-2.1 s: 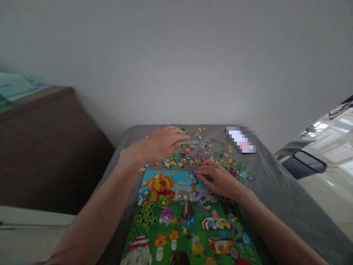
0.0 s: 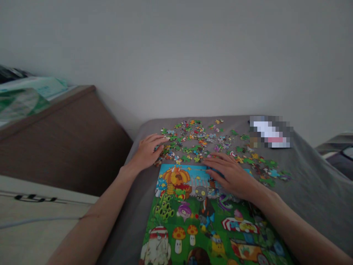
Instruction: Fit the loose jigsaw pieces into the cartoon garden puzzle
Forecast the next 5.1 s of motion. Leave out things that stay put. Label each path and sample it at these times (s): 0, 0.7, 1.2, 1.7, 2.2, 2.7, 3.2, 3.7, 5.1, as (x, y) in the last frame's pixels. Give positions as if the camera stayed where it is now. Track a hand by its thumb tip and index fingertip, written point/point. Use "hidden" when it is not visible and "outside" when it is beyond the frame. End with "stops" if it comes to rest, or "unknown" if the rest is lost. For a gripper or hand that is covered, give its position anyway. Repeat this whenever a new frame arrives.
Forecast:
left hand: (162, 145)/(168, 140) (162, 148)/(166, 140) (154, 157)/(171, 145) (157, 145)/(166, 141) (152, 138)/(156, 135) (155, 132)/(157, 132) (156, 133)/(157, 131) (155, 134)/(156, 132) (187, 147)/(193, 153)
right hand: (208, 171)/(200, 163) (210, 171)/(203, 166) (210, 171)/(203, 166) (210, 172)/(203, 168) (210, 171)/(202, 169) (200, 212)/(187, 212) outside unknown

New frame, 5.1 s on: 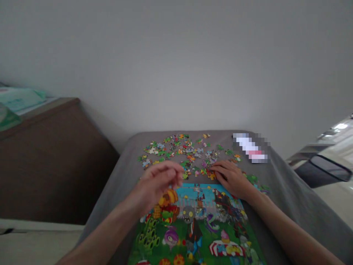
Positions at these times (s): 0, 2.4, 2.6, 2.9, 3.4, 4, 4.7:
right hand: (215, 172)/(209, 171) (215, 172)/(209, 170) (215, 172)/(209, 170) (215, 172)/(209, 170) (215, 171)/(208, 169) (216, 170)/(208, 167) (227, 165)/(221, 160)

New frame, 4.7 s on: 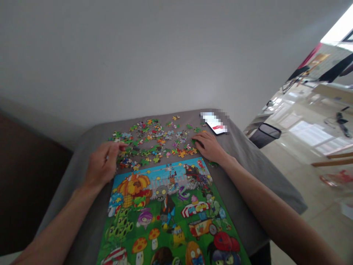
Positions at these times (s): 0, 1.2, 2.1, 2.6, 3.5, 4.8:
left hand: (117, 145)/(125, 149) (114, 143)/(110, 146) (134, 146)/(133, 137) (138, 146)/(134, 136) (136, 148)/(133, 138) (133, 152)/(133, 139)

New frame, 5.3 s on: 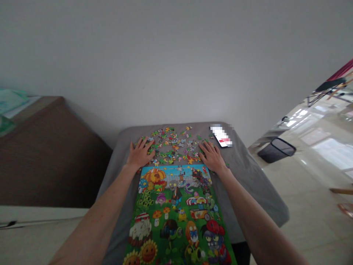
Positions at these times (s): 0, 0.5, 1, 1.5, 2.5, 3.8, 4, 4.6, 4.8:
right hand: (200, 154)/(199, 145) (201, 152)/(201, 144) (197, 156)/(193, 154) (182, 173)/(179, 171) (206, 161)/(201, 160) stops

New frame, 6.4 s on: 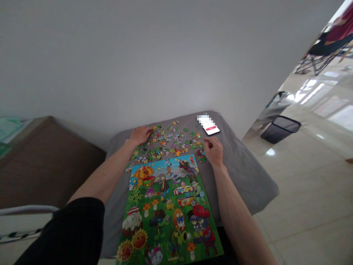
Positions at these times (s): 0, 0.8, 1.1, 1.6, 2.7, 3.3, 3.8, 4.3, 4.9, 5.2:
left hand: (152, 134)/(151, 130) (148, 135)/(147, 131) (144, 135)/(145, 132) (152, 143)/(152, 139) (169, 156)/(173, 153) (162, 150)/(168, 145) (162, 150)/(166, 146) unknown
right hand: (206, 141)/(202, 141) (205, 140)/(201, 139) (204, 140)/(200, 139) (201, 142)/(197, 142) (185, 147)/(182, 149) (189, 150)/(183, 149) (188, 150)/(183, 147) (189, 148)/(183, 142) (200, 138)/(195, 137) (205, 140)/(200, 136)

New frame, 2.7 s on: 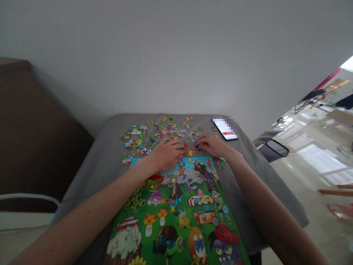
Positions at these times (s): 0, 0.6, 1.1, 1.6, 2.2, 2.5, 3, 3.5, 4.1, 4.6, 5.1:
left hand: (182, 152)/(185, 150) (173, 144)/(178, 140) (172, 144)/(174, 140) unknown
right hand: (199, 146)/(194, 147) (204, 150)/(196, 147) (203, 149)/(196, 146) (204, 148)/(197, 141) (220, 139)/(213, 137) (224, 142)/(217, 137) (221, 153)/(218, 151) (220, 154)/(214, 149) (212, 150)/(205, 147) (209, 149)/(204, 148) (209, 149)/(203, 148)

